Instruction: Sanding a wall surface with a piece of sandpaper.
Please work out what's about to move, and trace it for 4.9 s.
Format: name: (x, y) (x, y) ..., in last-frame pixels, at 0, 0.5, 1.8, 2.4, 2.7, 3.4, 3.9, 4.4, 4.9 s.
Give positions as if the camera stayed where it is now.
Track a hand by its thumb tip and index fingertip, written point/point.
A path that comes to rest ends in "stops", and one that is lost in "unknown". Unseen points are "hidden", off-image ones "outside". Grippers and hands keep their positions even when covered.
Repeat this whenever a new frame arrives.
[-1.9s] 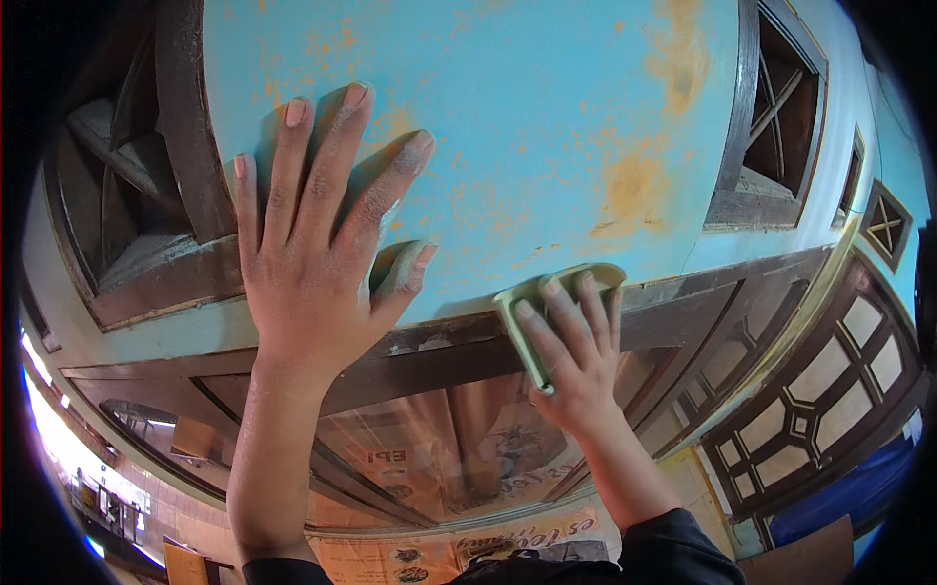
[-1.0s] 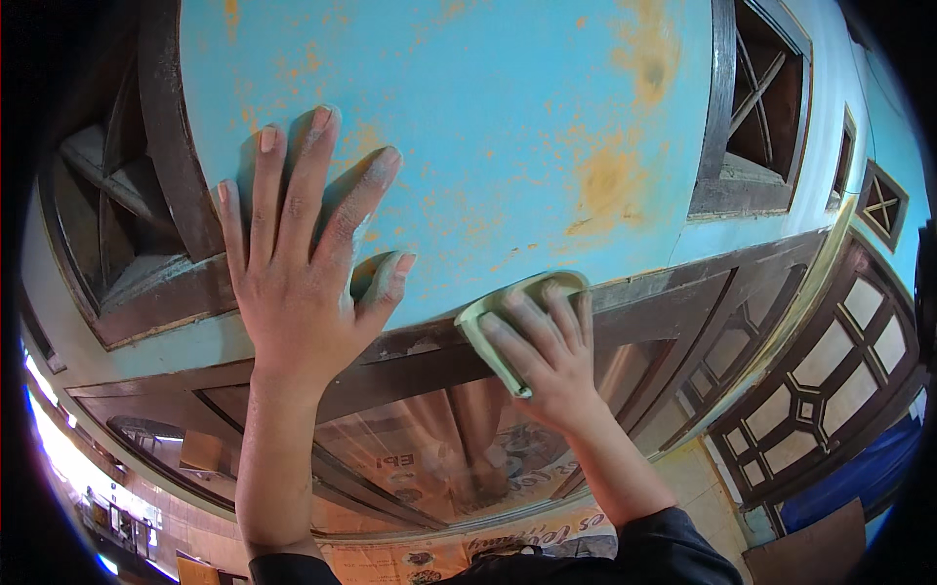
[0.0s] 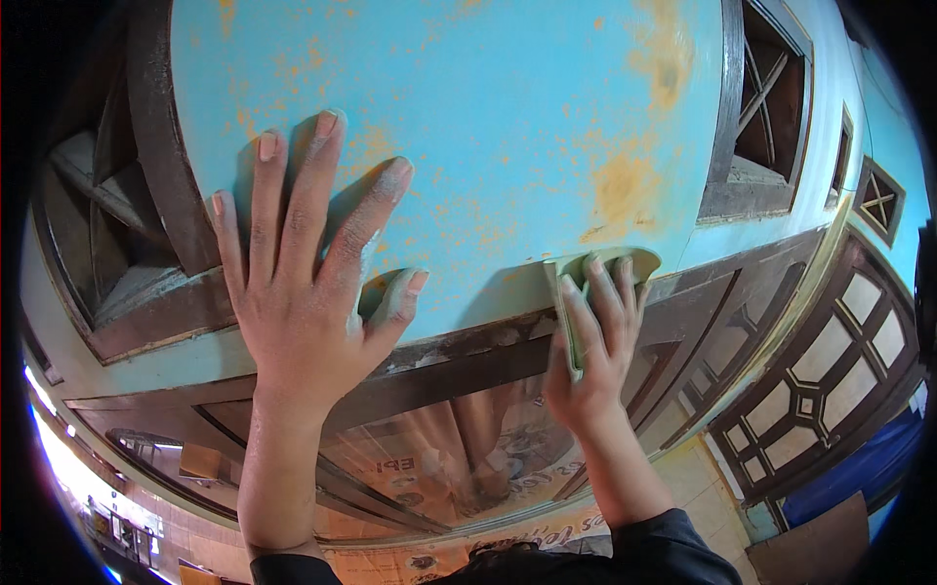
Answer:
folded green sandpaper: (597, 295) (576, 306) (571, 301) (551, 299) (554, 295) (562, 314) (590, 296) (609, 276) (565, 297)
right hand: (532, 342)/(534, 293) (545, 342)/(544, 292) (534, 344)/(530, 298) (525, 345)/(516, 299) (540, 332)/(534, 284) (555, 343)/(541, 301) (549, 336)/(540, 292) (536, 328)/(532, 282) (530, 340)/(521, 295)

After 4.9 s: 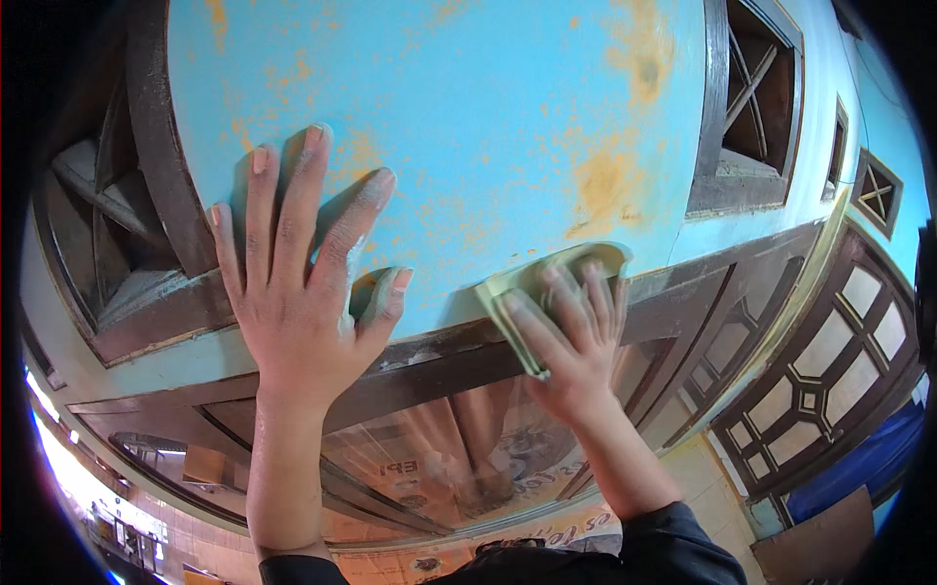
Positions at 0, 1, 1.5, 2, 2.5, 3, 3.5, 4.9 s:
folded green sandpaper: (553, 294) (616, 148) (503, 168) (562, 2) outside outside outside hidden
left hand: (386, 262)/(370, 181) (399, 267)/(397, 183) (393, 265)/(352, 167) (405, 264)/(350, 165) (390, 263)/(336, 169) (395, 276)/(357, 176) (397, 272)/(373, 181) (404, 272)/(387, 188)
right hand: (520, 337)/(510, 293) (562, 224)/(547, 149) (507, 209)/(445, 146) (523, 103)/(455, 15) outside (457, 13)/outside (429, 21)/outside unknown

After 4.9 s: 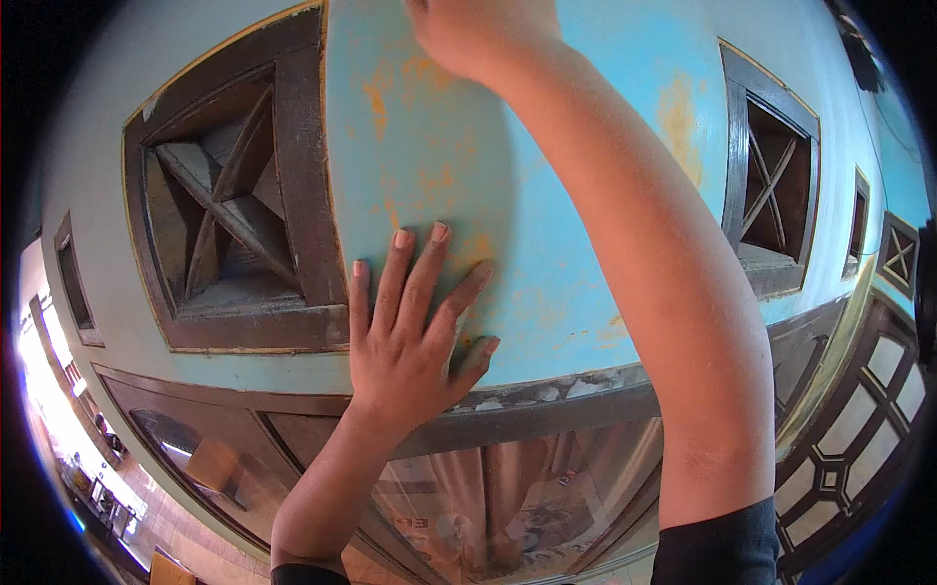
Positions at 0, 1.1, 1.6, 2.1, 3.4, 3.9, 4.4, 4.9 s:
folded green sandpaper: hidden outside (582, 164) (580, 44) (585, 286) (615, 82) (613, 122) (582, 217)
left hand: (478, 336)/(477, 270) (481, 338)/(483, 274) (476, 335)/(476, 273) (474, 334)/(476, 270) (472, 333)/(461, 258) unknown

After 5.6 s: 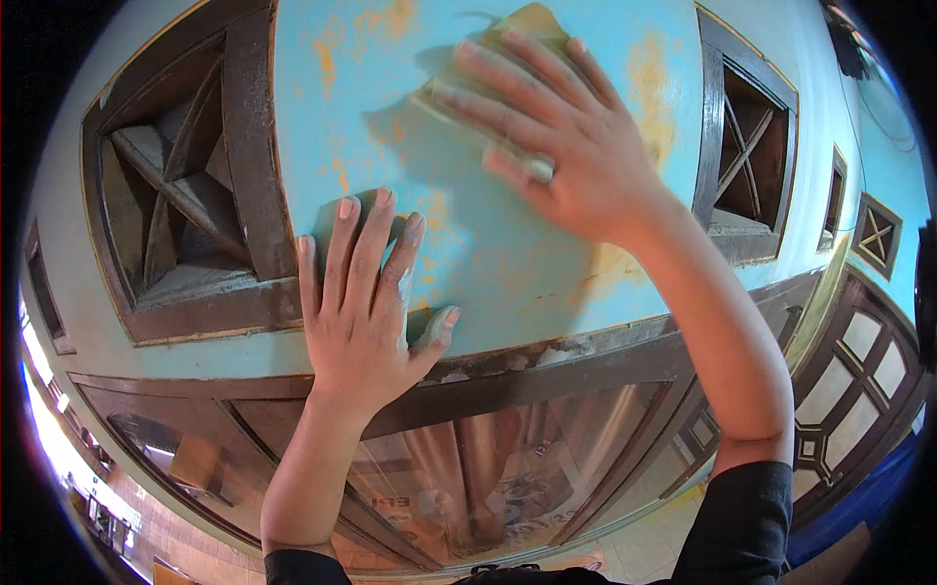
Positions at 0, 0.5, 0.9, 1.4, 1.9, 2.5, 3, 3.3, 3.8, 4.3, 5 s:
folded green sandpaper: (512, 88) (542, 206) (558, 138) (478, 183) (484, 91) (518, 18) (539, 47) (552, 67) (574, 106) (581, 253) (561, 309)
left hand: (435, 305)/(411, 222) (433, 306)/(406, 224) (429, 306)/(401, 228) (403, 308)/(363, 232) (400, 306)/(358, 227) (406, 309)/(364, 229) (415, 309)/(374, 230) (409, 310)/(371, 222) unknown
right hand: (497, 136)/(455, 75) (523, 266)/(477, 207) (556, 202)/(501, 150) (473, 254)/(425, 196) (456, 161)/(413, 96) (507, 13)/outside outside outside (514, 156)/(497, 86) (542, 298)/(534, 240) (518, 354)/(507, 303)

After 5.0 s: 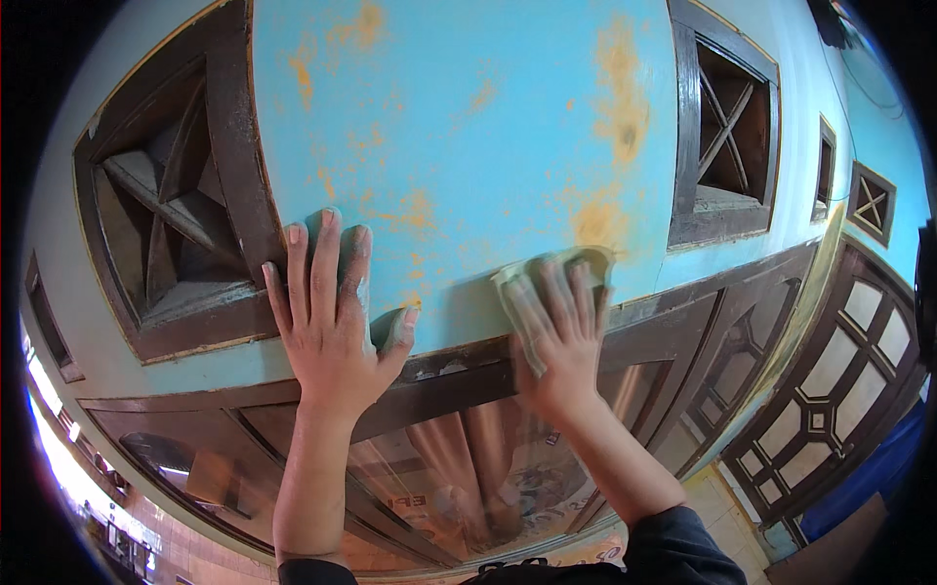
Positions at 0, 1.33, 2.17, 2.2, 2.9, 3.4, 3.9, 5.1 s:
folded green sandpaper: (550, 297) (604, 329) (607, 327) (578, 339) (593, 324) (557, 339) (537, 335) (522, 312)
right hand: (513, 345)/(496, 295) (571, 355)/(578, 305) (576, 356)/(574, 315) (561, 368)/(549, 330) (563, 358)/(563, 313) (547, 364)/(534, 324) (531, 360)/(508, 326) (517, 345)/(486, 311)

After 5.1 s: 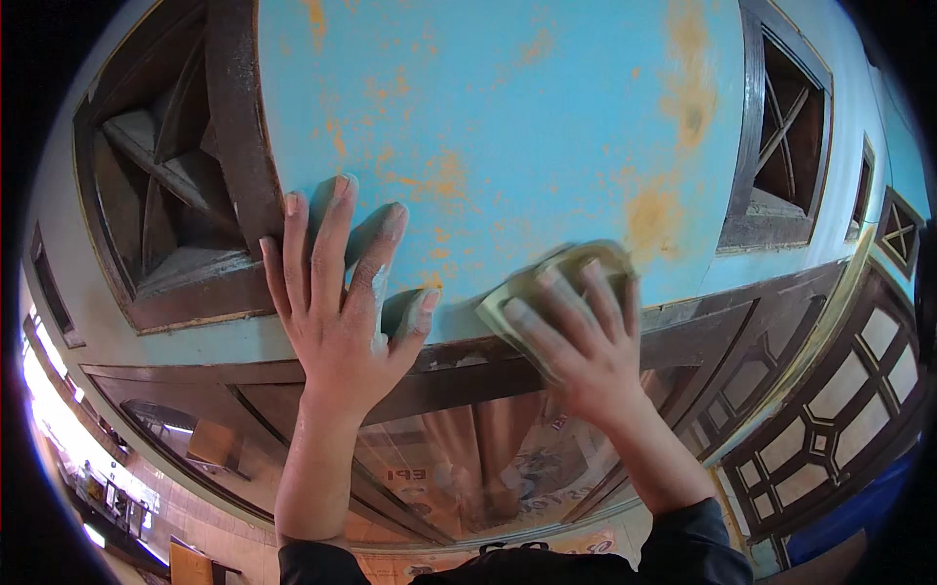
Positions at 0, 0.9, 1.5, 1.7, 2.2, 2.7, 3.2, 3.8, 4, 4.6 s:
folded green sandpaper: (559, 303) (617, 128) (545, 180) (608, 123) (531, 301) (497, 364) (294, 58) outside outside (545, 60)
left hand: (421, 287)/(401, 217) (430, 307)/(405, 228) (424, 302)/(390, 220) (427, 296)/(393, 218) (456, 355)/(445, 372) (530, 404)/(550, 360) (364, 84)/outside (538, 63)/outside (505, 11)/outside (553, 107)/(591, 45)
right hand: (549, 338)/(520, 297) (559, 222)/(524, 145) (560, 225)/(504, 173) (564, 215)/(537, 142) (566, 344)/(571, 336) (575, 385)/(572, 381) (674, 138)/(683, 87) (658, 141)/(667, 90) (656, 143)/(662, 95) (661, 145)/(671, 99)

